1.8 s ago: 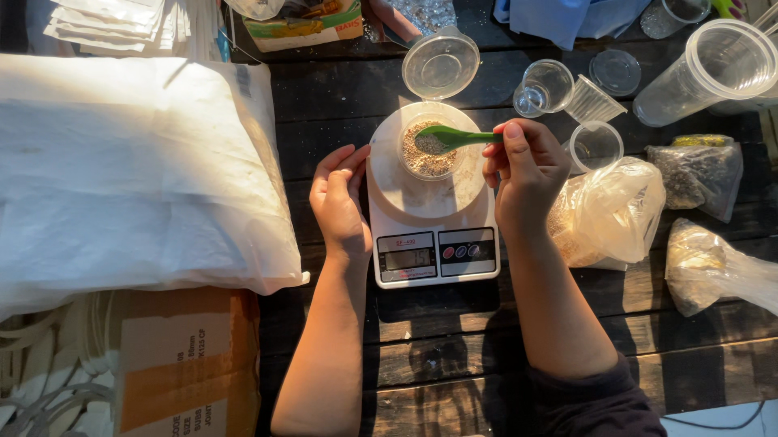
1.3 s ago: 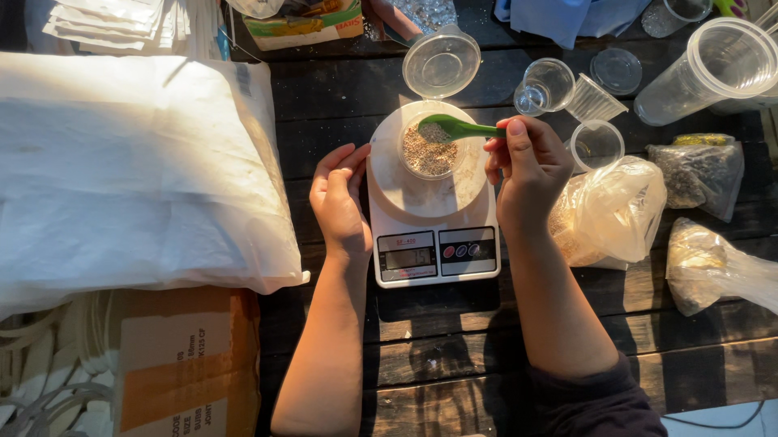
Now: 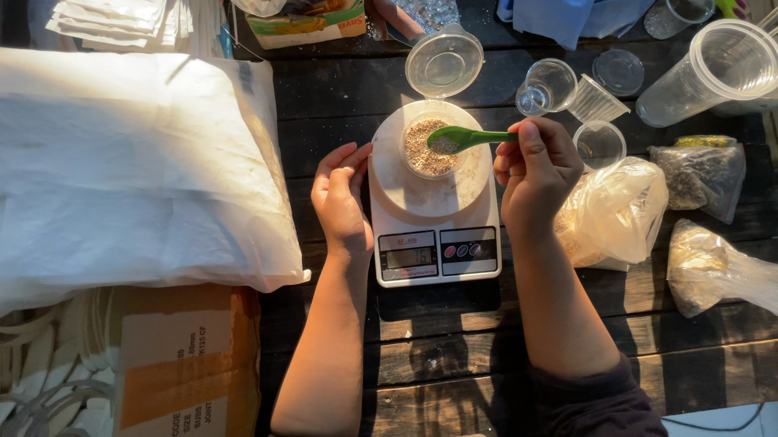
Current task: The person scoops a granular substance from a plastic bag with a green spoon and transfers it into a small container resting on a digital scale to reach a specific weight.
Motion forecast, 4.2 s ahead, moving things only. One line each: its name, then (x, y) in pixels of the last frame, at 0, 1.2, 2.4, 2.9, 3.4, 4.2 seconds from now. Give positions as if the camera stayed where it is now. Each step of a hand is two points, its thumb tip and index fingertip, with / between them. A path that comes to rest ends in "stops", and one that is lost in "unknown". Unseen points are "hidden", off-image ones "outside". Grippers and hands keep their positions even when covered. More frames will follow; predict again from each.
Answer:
green plastic spoon: (472, 137) (482, 130) (478, 122) (475, 120) (468, 117) (451, 134)
right hand: (531, 125)/(513, 132) (547, 125)/(526, 130) (541, 124)/(521, 124) (535, 125)/(518, 123) (524, 124)/(509, 122) (507, 136)/(492, 134)

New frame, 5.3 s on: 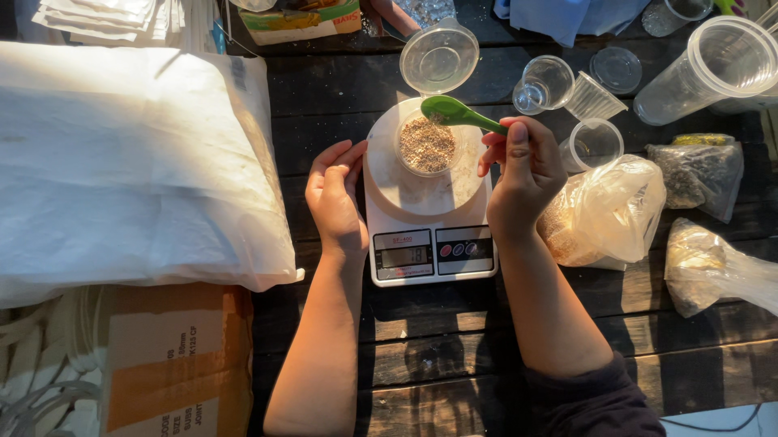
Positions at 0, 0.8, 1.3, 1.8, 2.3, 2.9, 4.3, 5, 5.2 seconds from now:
green plastic spoon: (464, 115) (450, 125) (469, 128) (469, 114) (483, 115) (708, 218) (641, 218) (662, 221) (666, 220)
right hand: (520, 126)/(504, 122) (512, 130)/(494, 127) (530, 128)/(510, 128) (530, 125)/(512, 121) (544, 128)/(525, 125) outside/(765, 253) (688, 220)/(670, 222) (726, 231)/(704, 231) (732, 230)/(712, 230)

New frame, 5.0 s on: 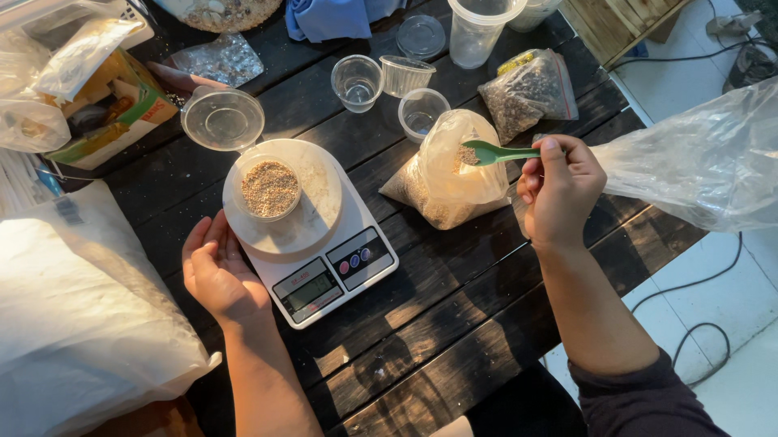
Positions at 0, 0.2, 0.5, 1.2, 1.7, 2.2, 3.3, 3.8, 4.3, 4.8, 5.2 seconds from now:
green plastic spoon: (498, 154) (499, 153) (491, 147) (307, 165) (295, 175) (295, 173) (286, 169) (285, 167) (279, 162) (276, 158) (280, 151)
left hand: (215, 246)/(208, 223) (216, 246)/(209, 223) (214, 245)/(208, 222) (215, 240)/(208, 220) (184, 247)/(201, 216) (201, 241)/(205, 216) stops
right hand: (546, 139)/(532, 147) (549, 137)/(535, 145) (546, 130)/(535, 142) (341, 135)/(335, 147) (334, 148)/(326, 157) (335, 148)/(327, 156) (331, 149)/(320, 155) (330, 149)/(319, 152) (325, 151)/(314, 152) (323, 152)/(311, 151) (330, 149)/(318, 145)

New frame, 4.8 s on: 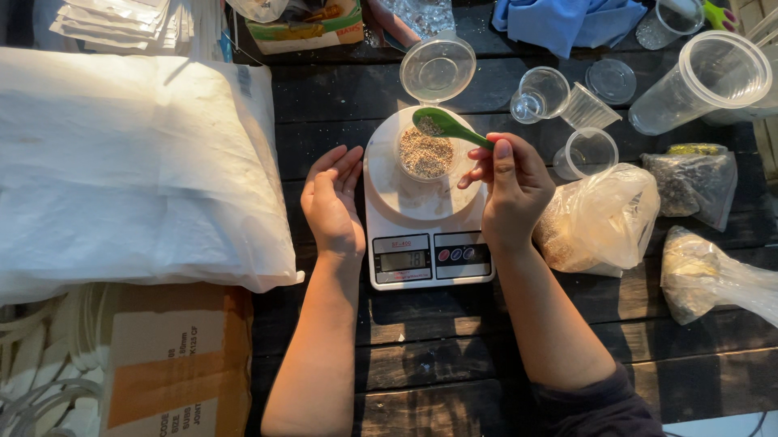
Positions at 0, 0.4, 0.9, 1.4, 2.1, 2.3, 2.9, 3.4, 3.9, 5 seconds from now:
green plastic spoon: (455, 129) (462, 124) (466, 124) (454, 134) (464, 142) (464, 147) (468, 138) (470, 131) (447, 152) (503, 128)
right hand: (505, 145)/(490, 138) (511, 145)/(499, 136) (516, 144)/(501, 136) (508, 146)/(494, 140) (520, 146)/(503, 143) (520, 145)/(502, 146) (524, 145)/(507, 143) (523, 147)/(509, 142) (501, 154)/(487, 154) (564, 144)/(546, 142)

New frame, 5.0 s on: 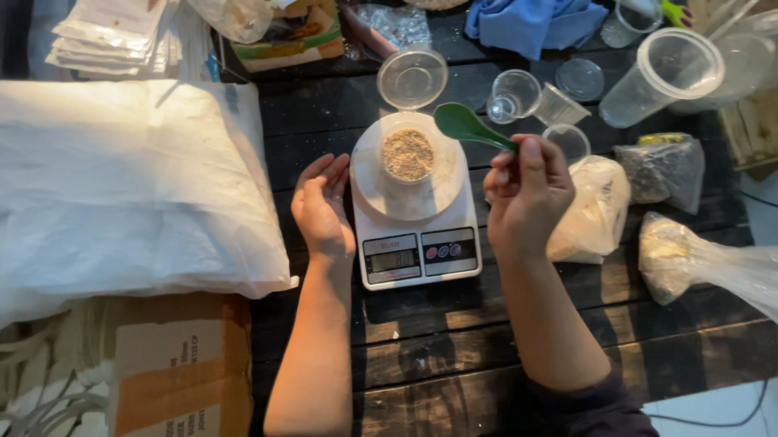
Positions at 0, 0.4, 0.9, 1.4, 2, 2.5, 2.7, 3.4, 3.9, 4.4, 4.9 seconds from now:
green plastic spoon: (477, 130) (661, 189) (598, 212) (591, 219) (614, 223) (621, 221) (630, 221) (486, 154) (448, 150) (441, 150) (441, 146)
right hand: (533, 141)/(517, 141) (732, 210)/(710, 210) (636, 214)/(625, 218) (629, 216)/(613, 221) (661, 230)/(645, 231) (675, 235)/(656, 235) (685, 238)/(667, 236) (545, 150)/(531, 154) (498, 142)/(484, 150) (490, 143)/(476, 149) (490, 144)/(476, 148)

